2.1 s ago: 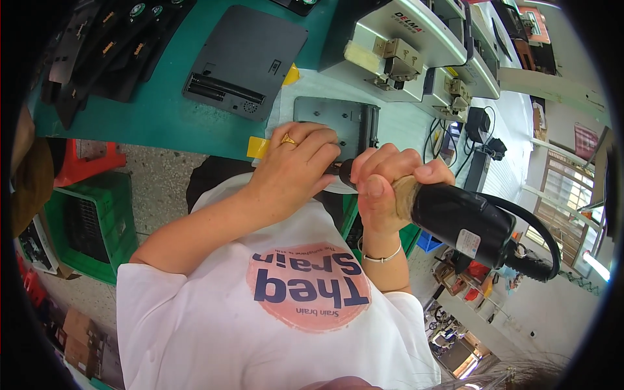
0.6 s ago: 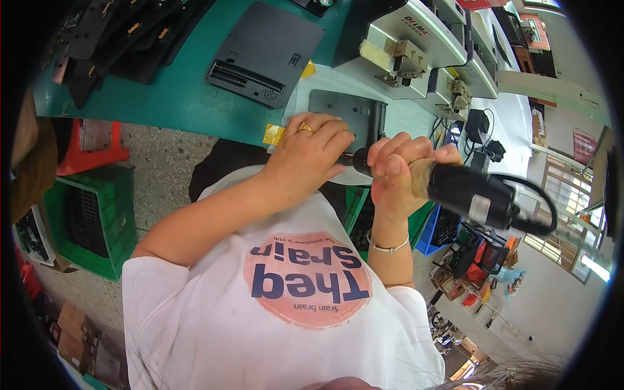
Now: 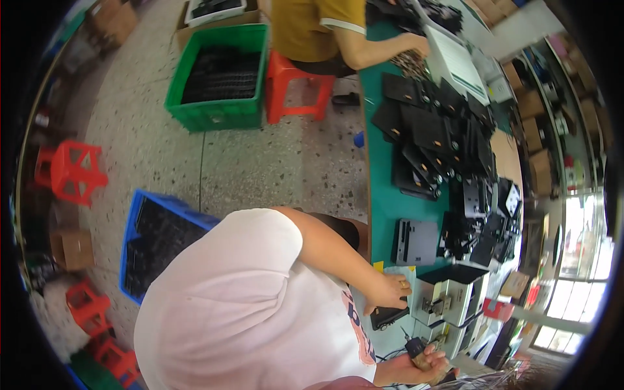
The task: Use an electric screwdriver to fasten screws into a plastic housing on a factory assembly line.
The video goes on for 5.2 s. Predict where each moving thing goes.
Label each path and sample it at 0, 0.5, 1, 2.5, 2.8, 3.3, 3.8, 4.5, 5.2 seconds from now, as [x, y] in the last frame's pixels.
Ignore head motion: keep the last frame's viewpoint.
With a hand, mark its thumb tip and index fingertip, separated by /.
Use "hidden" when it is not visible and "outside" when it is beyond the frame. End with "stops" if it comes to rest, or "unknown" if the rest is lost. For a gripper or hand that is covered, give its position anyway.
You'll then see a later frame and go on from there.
black electric screwdriver: [425, 361] [435, 357] [432, 342] [423, 336] [407, 354] [415, 385] outside [410, 385] [409, 384]
black plastic housing: [390, 312] [394, 311] [390, 302] [329, 150] [387, 177] [391, 205] [439, 216] [436, 228] [410, 246]
left hand: [363, 312]/[395, 304] [368, 314]/[407, 311] [356, 307]/[404, 293] [310, 149]/[343, 137] [372, 153]/[407, 179] [399, 191]/[404, 195] [439, 221]/[451, 218] [440, 227]/[449, 231] [409, 226]/[422, 238]
right hand: [448, 363]/[433, 367] [459, 354]/[476, 352] [462, 319]/[477, 317] [459, 323]/[469, 320] [444, 346]/[453, 345] [420, 373]/[434, 379] [414, 375]/[426, 381] [415, 369]/[428, 376] [417, 368]/[427, 374]

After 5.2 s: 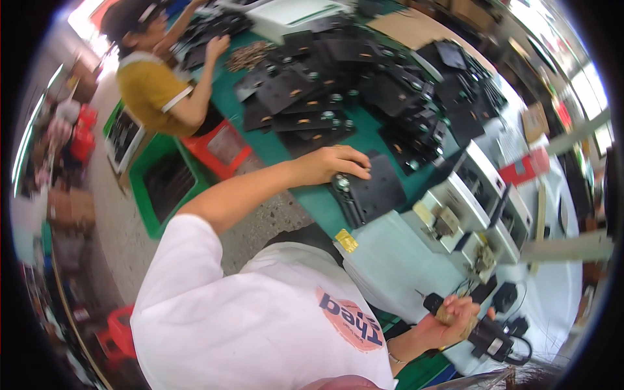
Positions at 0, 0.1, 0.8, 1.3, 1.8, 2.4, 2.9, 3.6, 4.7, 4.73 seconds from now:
black electric screwdriver: [473, 330] [475, 326] [467, 311] [470, 305] [475, 314] [468, 332] [469, 334] [497, 271] [474, 308] [472, 309]
black plastic housing: hidden hidden hidden hidden hidden hidden [350, 40] [382, 276] [387, 257] [387, 257]
left hand: [345, 177]/[364, 177] [344, 178]/[367, 180] [380, 214]/[391, 175] [374, 211]/[376, 158] [220, 263]/[214, 256] [359, 67]/[350, 23] [354, 59]/[350, 14] [354, 299]/[401, 262] [372, 292]/[392, 291] [374, 293]/[393, 293]
right hand: [467, 308]/[493, 302] [470, 307]/[496, 300] [474, 301]/[478, 297] [476, 301]/[476, 296] [470, 295]/[496, 289] [465, 310]/[491, 307] [463, 312]/[493, 307] [483, 236]/[518, 236] [457, 290]/[495, 278] [455, 293]/[492, 283]

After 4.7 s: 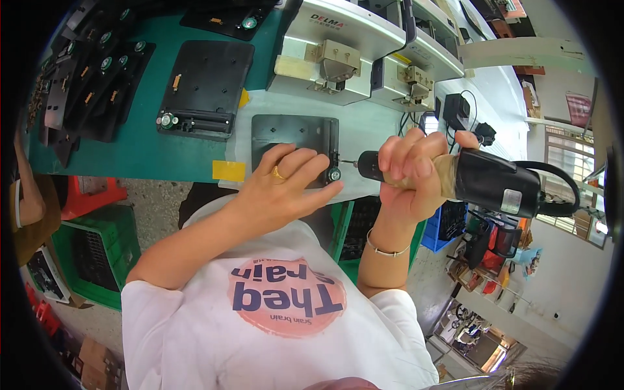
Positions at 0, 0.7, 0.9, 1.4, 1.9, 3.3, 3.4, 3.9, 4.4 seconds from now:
black electric screwdriver: [460, 176] [442, 179] [436, 162] [435, 179] [428, 185] [467, 105] [467, 98] [478, 123] [448, 195]
left hand: [312, 198]/[332, 187] [308, 191]/[331, 184] [307, 192]/[330, 184] [310, 191]/[328, 182] [308, 191]/[330, 184] [308, 191]/[334, 181] [309, 192]/[334, 181] [311, 193]/[332, 174] [313, 194]/[332, 170]
right hand: [423, 165]/[467, 125] [405, 164]/[446, 133] [385, 148]/[440, 114] [388, 157]/[435, 143] [366, 158]/[416, 152] [423, 58]/[477, 54] [414, 52]/[471, 45] [430, 89]/[473, 62] [410, 178]/[455, 144]

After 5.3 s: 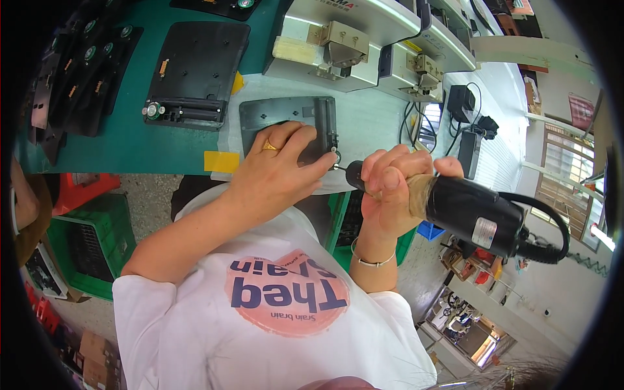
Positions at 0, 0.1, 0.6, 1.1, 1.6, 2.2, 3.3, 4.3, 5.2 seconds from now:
black electric screwdriver: [441, 201] [440, 203] [437, 195] [491, 206] [506, 335] [445, 348] [237, 322] [518, 139] [519, 143]
left hand: [310, 184]/[330, 159] [312, 185]/[331, 161] [307, 179]/[328, 155] [340, 192]/[351, 177] [345, 185]/[351, 173] [349, 199]/[354, 190] [318, 255]/[321, 249] [210, 187]/[206, 183] [224, 229]/[224, 223]
right hand: [382, 170]/[436, 161] [387, 175]/[436, 169] [381, 157]/[433, 156] [495, 198]/[514, 151] [426, 364]/[547, 178] [381, 368]/[325, 353] [332, 310]/[311, 277] [506, 99]/[529, 101] [505, 106]/[529, 106]

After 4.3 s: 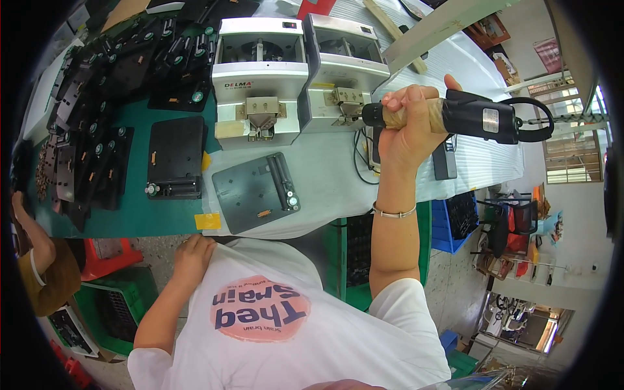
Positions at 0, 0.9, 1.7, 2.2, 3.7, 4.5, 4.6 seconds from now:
black electric screwdriver: [449, 116] [450, 119] [386, 194] [355, 201] [332, 194] [319, 205] [319, 205]
left hand: [214, 247]/[210, 244] [225, 276]/[221, 270] [283, 209]/[275, 200] [275, 214]/[270, 205] [253, 231]/[262, 217] [262, 223]/[260, 216] [262, 223]/[260, 218]
right hand: [412, 86]/[446, 73] [415, 93]/[448, 78] [344, 209]/[403, 132] [324, 216]/[367, 143] [273, 203]/[302, 156] [261, 209]/[295, 180] [261, 209]/[296, 178]

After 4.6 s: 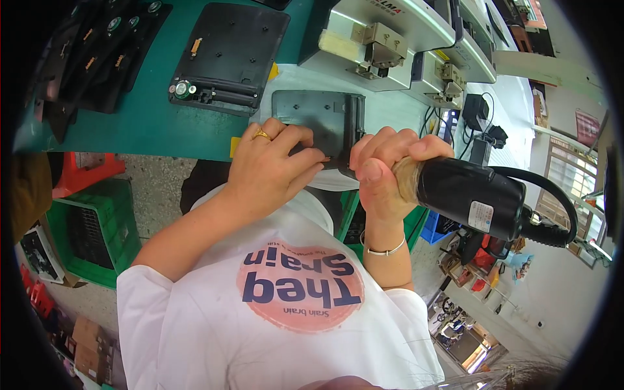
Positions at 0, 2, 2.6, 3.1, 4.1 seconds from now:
black electric screwdriver: [439, 186] [528, 152] [526, 157] [524, 155] [500, 213]
right hand: [359, 162]/[416, 144] [511, 108]/[537, 117] [508, 113]/[536, 119] [508, 115]/[535, 120] [469, 208]/[518, 179]

